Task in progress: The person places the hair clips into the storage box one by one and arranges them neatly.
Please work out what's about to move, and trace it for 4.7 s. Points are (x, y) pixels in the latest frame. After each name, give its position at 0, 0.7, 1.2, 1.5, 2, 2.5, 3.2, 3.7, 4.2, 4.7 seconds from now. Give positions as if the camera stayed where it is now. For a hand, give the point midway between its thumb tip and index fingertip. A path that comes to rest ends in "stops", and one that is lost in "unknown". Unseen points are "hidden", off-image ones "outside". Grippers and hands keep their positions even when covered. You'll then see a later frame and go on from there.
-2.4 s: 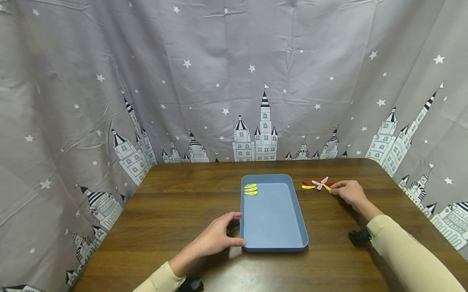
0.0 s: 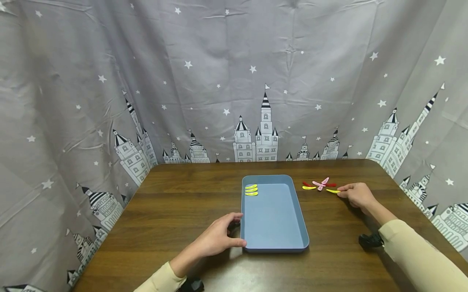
yellow hair clip: (333, 191) (328, 186) (320, 181) (314, 179) (305, 178) (293, 177) (276, 179) (266, 184) (258, 190) (254, 195)
right hand: (328, 192) (322, 187) (315, 182) (310, 181) (301, 180) (289, 178) (271, 180) (262, 185) (254, 191) (250, 196)

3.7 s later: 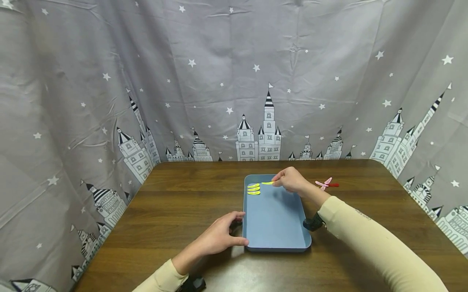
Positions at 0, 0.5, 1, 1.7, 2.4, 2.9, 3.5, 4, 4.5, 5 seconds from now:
yellow hair clip: (268, 183) (261, 190) (256, 194) stops
right hand: (264, 184) (256, 190) (252, 195) (250, 198) (251, 198) (251, 198) (251, 197) (254, 194) (259, 188) (266, 182)

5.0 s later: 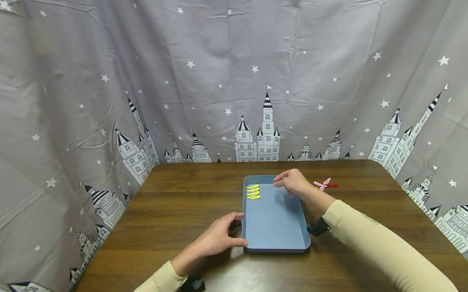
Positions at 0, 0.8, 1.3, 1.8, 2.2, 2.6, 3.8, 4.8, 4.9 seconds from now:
right hand: (265, 183) (285, 173) (300, 169) (313, 169) (320, 174) (324, 178) (325, 185) stops

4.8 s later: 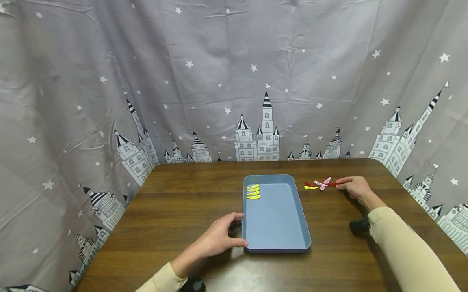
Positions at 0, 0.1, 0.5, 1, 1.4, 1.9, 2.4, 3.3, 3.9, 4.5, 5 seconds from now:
red hair clip: (333, 184) (334, 184) (333, 185) (332, 181) (328, 178) (322, 174) (313, 172) (290, 173) (274, 178) (263, 186) (260, 193)
right hand: (326, 185) (326, 185) (326, 186) (326, 182) (322, 179) (316, 176) (307, 173) (285, 173) (269, 179) (259, 186) (255, 192)

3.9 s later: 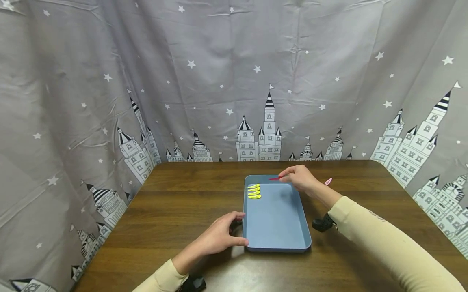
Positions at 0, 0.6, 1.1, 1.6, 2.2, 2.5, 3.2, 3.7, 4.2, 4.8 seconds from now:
red hair clip: (276, 178) (264, 186) (261, 193) (258, 198) (257, 201) stops
right hand: (271, 179) (260, 186) (256, 192) (255, 197) (254, 202) (253, 202) (252, 202) (252, 202) (256, 196) (267, 186)

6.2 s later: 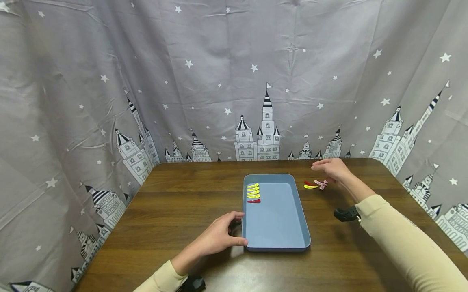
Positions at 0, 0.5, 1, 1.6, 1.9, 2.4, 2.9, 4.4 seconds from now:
right hand: (303, 167) (314, 169) (320, 174) (323, 180) stops

